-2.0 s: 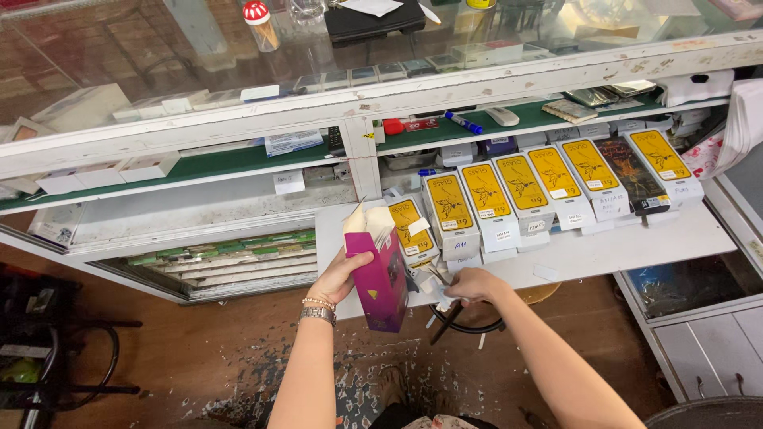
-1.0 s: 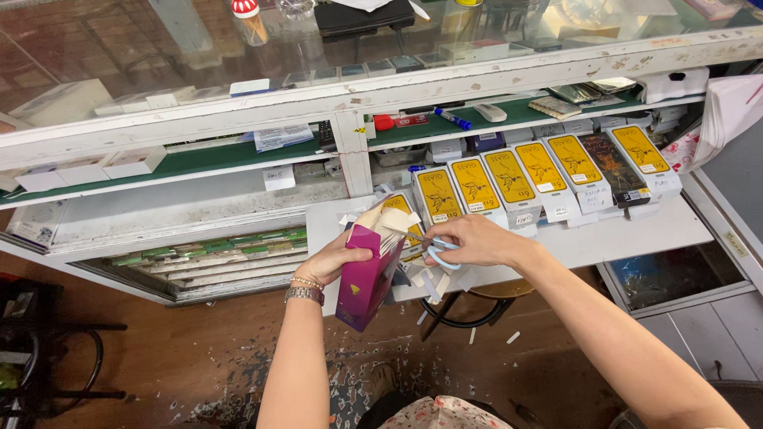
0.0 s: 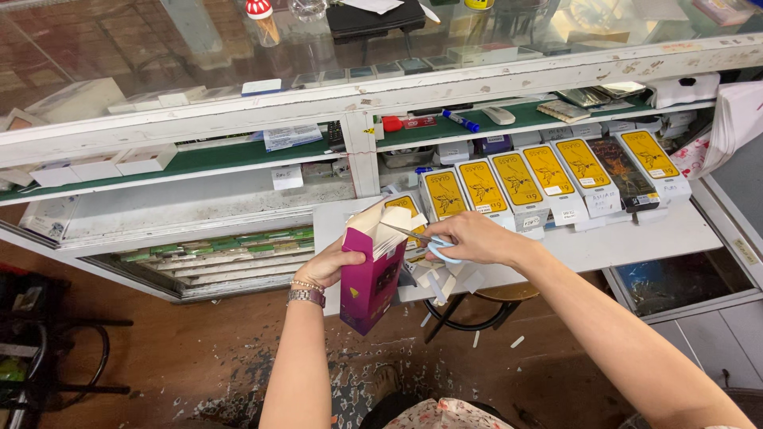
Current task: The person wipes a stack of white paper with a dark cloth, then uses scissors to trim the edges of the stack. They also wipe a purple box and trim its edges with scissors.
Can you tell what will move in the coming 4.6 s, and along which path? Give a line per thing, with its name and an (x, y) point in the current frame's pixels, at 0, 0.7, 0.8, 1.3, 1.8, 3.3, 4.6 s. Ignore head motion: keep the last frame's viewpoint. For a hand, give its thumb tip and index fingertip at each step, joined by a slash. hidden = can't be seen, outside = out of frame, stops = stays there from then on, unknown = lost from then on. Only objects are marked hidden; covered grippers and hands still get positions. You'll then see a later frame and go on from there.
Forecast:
purple cardboard box: (371, 276) (361, 283) (357, 281) (360, 285) (362, 286) (398, 247) (488, 252)
scissors with light blue handles: (429, 243) (434, 255) (436, 252) (412, 267) (415, 267) (431, 214) (565, 278)
left hand: (365, 256)/(373, 227) (347, 254)/(364, 235) (345, 253)/(357, 232) (373, 263)/(374, 236) (377, 262)/(380, 240) (417, 250)/(388, 214) (511, 224)/(518, 217)
right hand: (428, 260)/(425, 241) (425, 270)/(421, 261) (425, 268)/(421, 256) (417, 289)/(412, 264) (412, 285)/(406, 260) (416, 227)/(413, 213) (552, 286)/(539, 272)

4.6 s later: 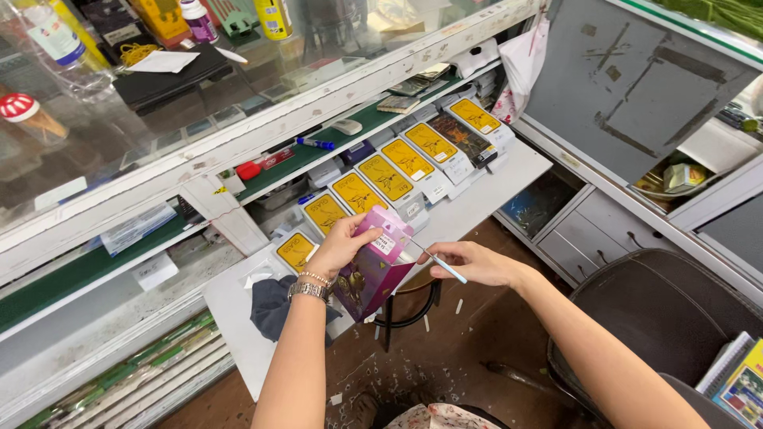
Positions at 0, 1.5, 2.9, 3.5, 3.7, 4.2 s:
purple cardboard box: (373, 265) (284, 316) (281, 333) (287, 303) (282, 304) (301, 267)
scissors with light blue handles: (439, 261) (336, 283) (337, 289) hidden hidden hidden
left hand: (380, 232)/(386, 222) (285, 279)/(291, 270) (273, 294)/(281, 292) (276, 273)/(286, 271) (269, 271)/(278, 267) (282, 235)/(285, 231)
right hand: (431, 274)/(420, 264) (323, 300)/(321, 293) (324, 299)/(320, 278) (288, 315)/(289, 297) (315, 321)/(320, 309) (307, 259)/(299, 213)

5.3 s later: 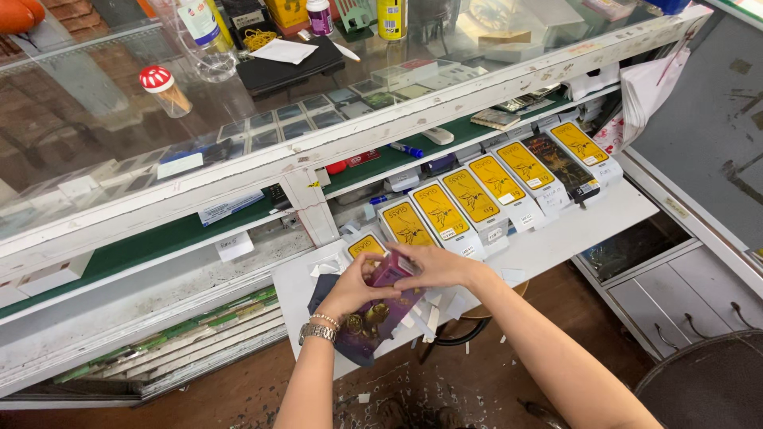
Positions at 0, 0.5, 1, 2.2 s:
purple cardboard box: (384, 300) (369, 252) (398, 218) (398, 218)
left hand: (397, 294)/(384, 261) (324, 259)/(314, 256) (364, 266)/(351, 264) (359, 239)/(331, 244)
right hand: (401, 289)/(391, 245) (399, 262)/(396, 265) (418, 239)/(427, 224) (376, 269)/(375, 251)

